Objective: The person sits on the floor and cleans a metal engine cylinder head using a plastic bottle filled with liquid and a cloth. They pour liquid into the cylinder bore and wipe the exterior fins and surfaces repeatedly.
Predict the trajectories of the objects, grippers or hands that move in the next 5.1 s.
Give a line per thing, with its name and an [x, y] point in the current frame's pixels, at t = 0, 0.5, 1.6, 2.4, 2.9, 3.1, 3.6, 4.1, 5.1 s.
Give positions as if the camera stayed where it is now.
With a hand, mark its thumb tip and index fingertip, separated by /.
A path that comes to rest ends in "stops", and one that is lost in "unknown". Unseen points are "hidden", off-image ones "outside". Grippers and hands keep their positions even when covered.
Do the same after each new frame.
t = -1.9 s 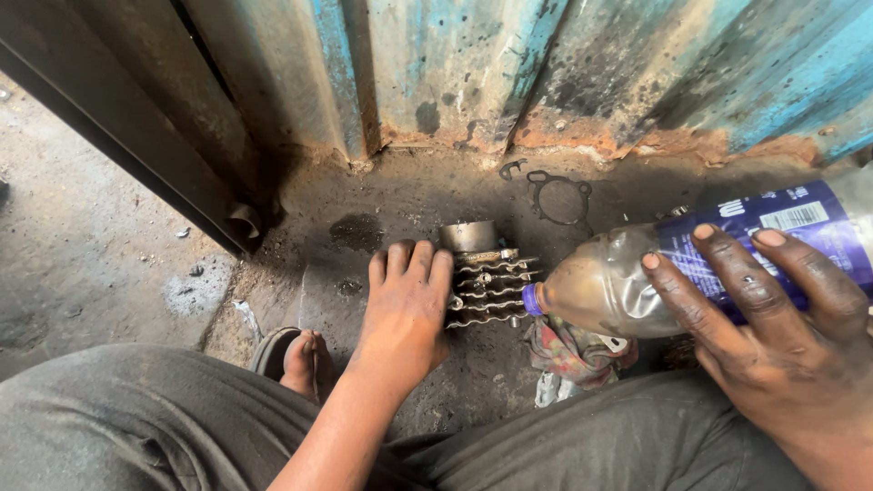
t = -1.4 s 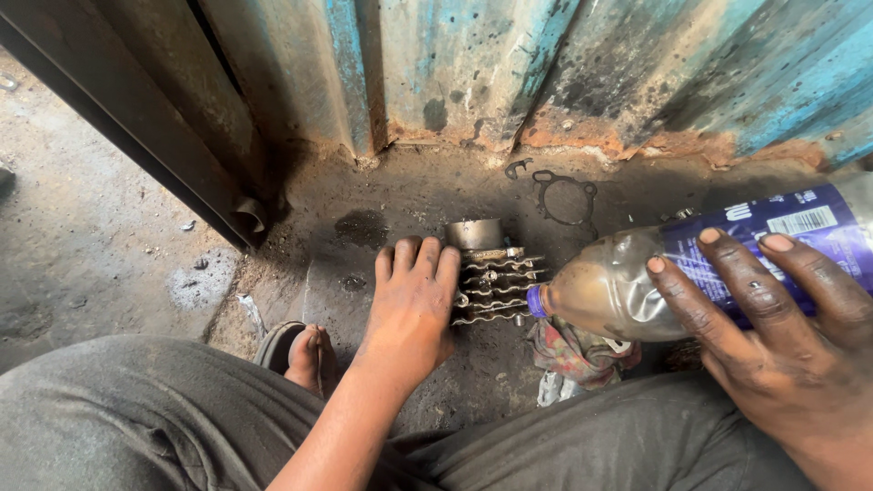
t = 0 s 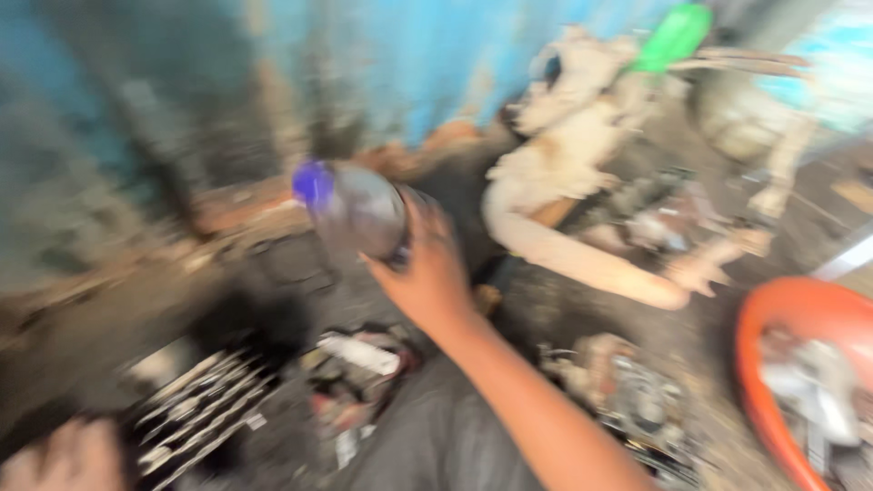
clear plastic bottle with purple label and cap: [371, 215] [405, 181] [485, 178] [381, 151] [362, 158] stops
flat metal scraper blade: [360, 353] [360, 353] [360, 353] [360, 353] [360, 353] [360, 353] [354, 331] [257, 416] hidden
left hand: [116, 446]/[102, 418] [102, 440]/[79, 422] [134, 465]/[90, 418] [109, 453]/[88, 425] outside/[73, 418] outside/[98, 425] outside/[111, 424] outside/[112, 424] outside/[112, 425]
right hand: [372, 258]/[402, 186] [388, 224]/[435, 182] [440, 202]/[498, 193] [363, 202]/[404, 169] [367, 214]/[381, 208] [347, 315]/[365, 305] [373, 338]/[377, 322] [330, 393]/[291, 386] [293, 433]/[271, 413]

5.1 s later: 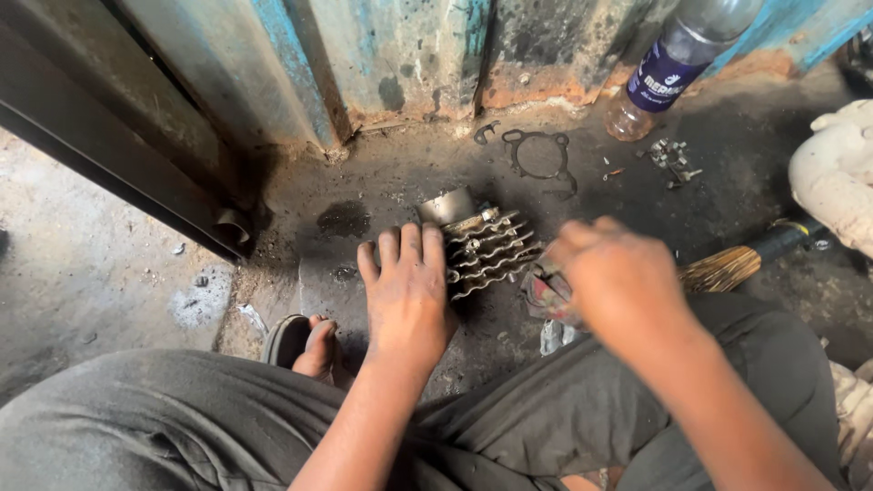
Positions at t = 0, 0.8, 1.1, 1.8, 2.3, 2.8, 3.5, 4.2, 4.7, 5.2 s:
finned metal engine cylinder: [471, 248] [471, 248] [471, 248] [466, 256] [465, 253] [472, 263] [450, 246] stops
flat metal scraper blade: hidden hidden [521, 266] hidden hidden [457, 322] [486, 266] [472, 265] [477, 269] [480, 278]
left hand: [428, 295]/[425, 226] [425, 294]/[427, 226] [427, 302]/[420, 230] [422, 317]/[431, 233] [444, 326]/[417, 210] [434, 327]/[412, 239] [373, 283]/[345, 242] [333, 260]/[264, 218] [402, 323]/[359, 246] [422, 346]/[397, 245]
right hand: [556, 295]/[542, 270] [535, 301]/[531, 285] [558, 291]/[544, 273] [515, 282]/[488, 271] [477, 302]/[461, 285] [473, 321]/[454, 304] [483, 274]/[478, 265] [483, 274]/[478, 265] [479, 274]/[479, 266] [481, 283]/[476, 273]

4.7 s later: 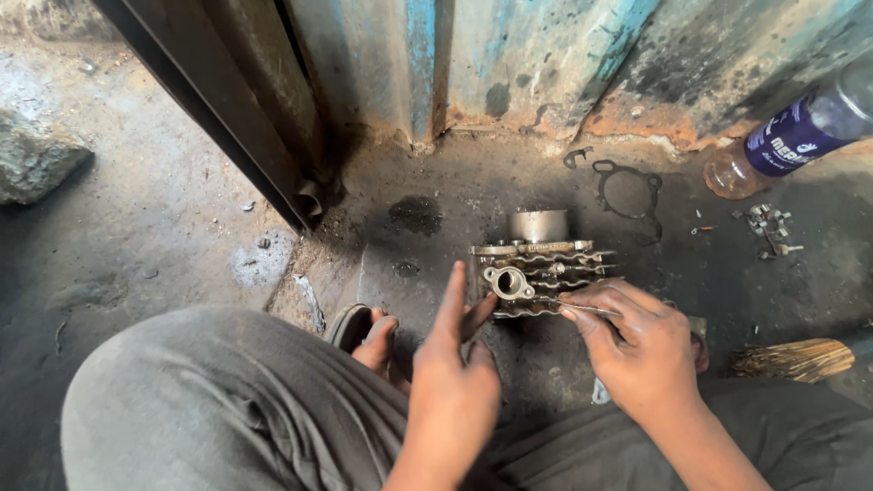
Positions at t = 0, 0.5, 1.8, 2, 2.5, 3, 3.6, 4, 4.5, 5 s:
finned metal engine cylinder: [539, 273] [540, 276] [541, 283] [543, 279] [542, 278] [541, 281] [542, 281] [542, 280] [542, 288] [548, 288]
flat metal scraper blade: [578, 306] [579, 316] [547, 354] [543, 359] [696, 282] [694, 285] [691, 281] [691, 276] [691, 285] [684, 293]
left hand: [479, 344]/[449, 255] [498, 373]/[496, 263] [504, 388]/[517, 277] [504, 387]/[513, 277] [500, 384]/[510, 272] [496, 382]/[509, 273] [494, 381]/[506, 274] [512, 357]/[502, 271] [546, 351]/[515, 234] [535, 345]/[521, 246]
right hand: [569, 308]/[569, 299] [569, 318]/[565, 305] [567, 337]/[556, 326] [571, 348]/[550, 334] [687, 288]/[695, 282] [677, 287]/[689, 260] [682, 274]/[677, 264] [683, 268]/[677, 261] [684, 277]/[675, 269] [681, 282]/[674, 278]

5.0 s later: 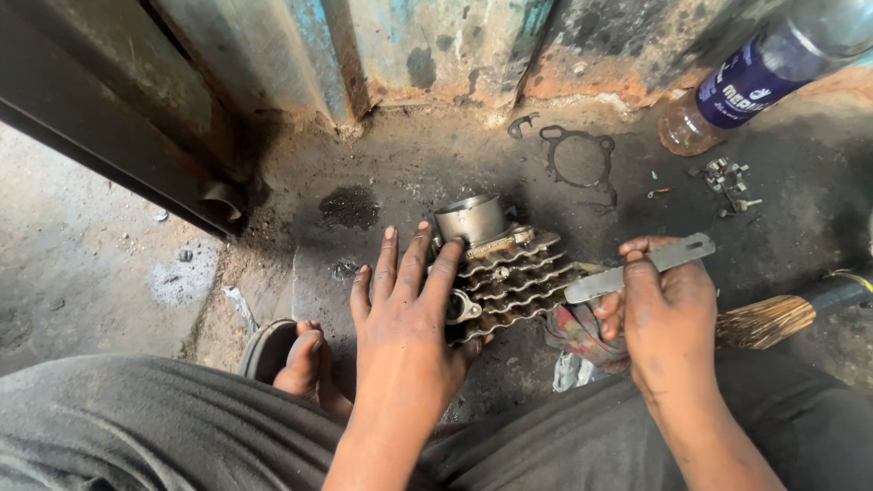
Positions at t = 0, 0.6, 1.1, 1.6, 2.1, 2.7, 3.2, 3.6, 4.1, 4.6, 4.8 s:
flat metal scraper blade: [641, 269] [631, 275] [640, 280] [602, 302] [609, 296] [614, 289] [651, 288] [641, 271] [616, 300] [616, 288] [662, 272]
right hand: [637, 257]/[630, 252] [590, 279]/[619, 272] [602, 279]/[627, 274] [568, 298]/[591, 296] [574, 297]/[592, 296] [577, 293]/[598, 290] [605, 286]/[631, 282] [614, 267]/[631, 270] [578, 295]/[600, 296] [585, 283]/[607, 282] [629, 267]/[648, 265]

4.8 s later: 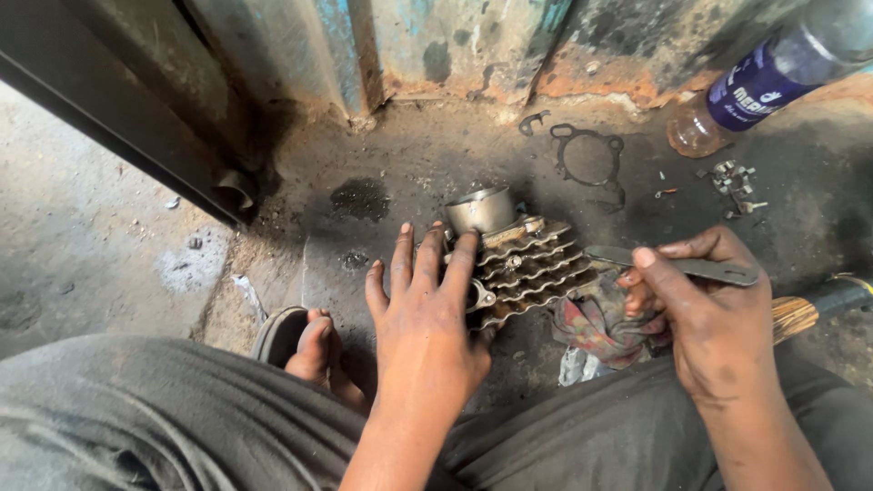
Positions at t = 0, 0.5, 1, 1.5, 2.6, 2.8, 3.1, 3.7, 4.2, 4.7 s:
flat metal scraper blade: [671, 265] [596, 278] [620, 280] [608, 273] [597, 284] [601, 284] [591, 290] [714, 257] [668, 236] [627, 217]
dirty red and grey rag: [603, 322] [603, 322] [603, 322] [603, 322] [603, 322] [603, 322] [603, 322] [603, 322] [603, 322] [650, 327]
right hand: [639, 259]/[657, 258] [575, 269]/[597, 271] [584, 272]/[602, 275] [574, 267]/[596, 269] [565, 264]/[585, 273] [565, 264]/[582, 271] [560, 267]/[574, 277] [678, 241]/[677, 256] [652, 256]/[661, 199] [609, 289]/[600, 279]

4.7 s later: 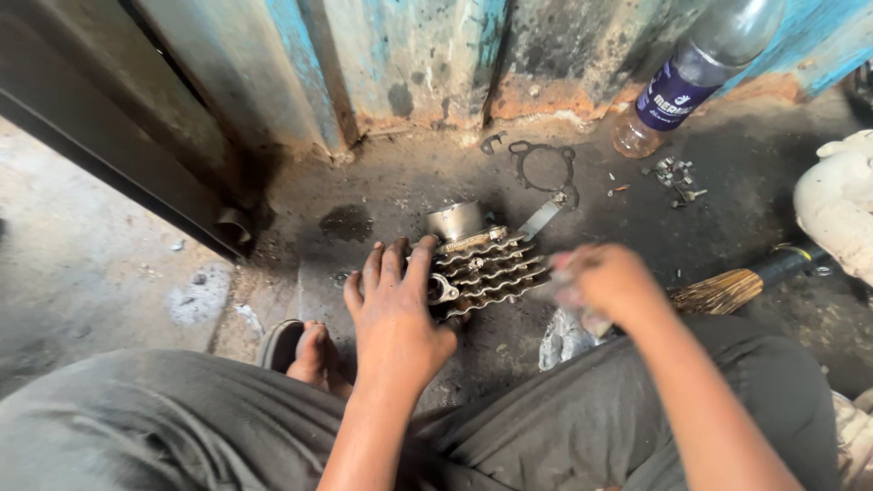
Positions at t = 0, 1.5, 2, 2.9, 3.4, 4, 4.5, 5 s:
finned metal engine cylinder: [477, 267] [460, 226] [469, 230] [475, 252] [472, 253] [496, 231] [527, 228] [538, 231]
dirty red and grey rag: [580, 291] [502, 316] stops
left hand: [453, 320]/[427, 229] [453, 280]/[412, 210] [465, 277]/[428, 206] [412, 212]/[452, 255] [403, 226]/[440, 245] [443, 190]/[419, 184] [477, 204]/[456, 163] [486, 214]/[465, 163]
right hand: [570, 278]/[564, 271] [569, 229]/[563, 223] [517, 198]/[521, 195] [532, 238]/[516, 223] [523, 207]/[501, 233] [548, 219]/[547, 180] [601, 216]/[592, 184] [604, 223]/[611, 183]

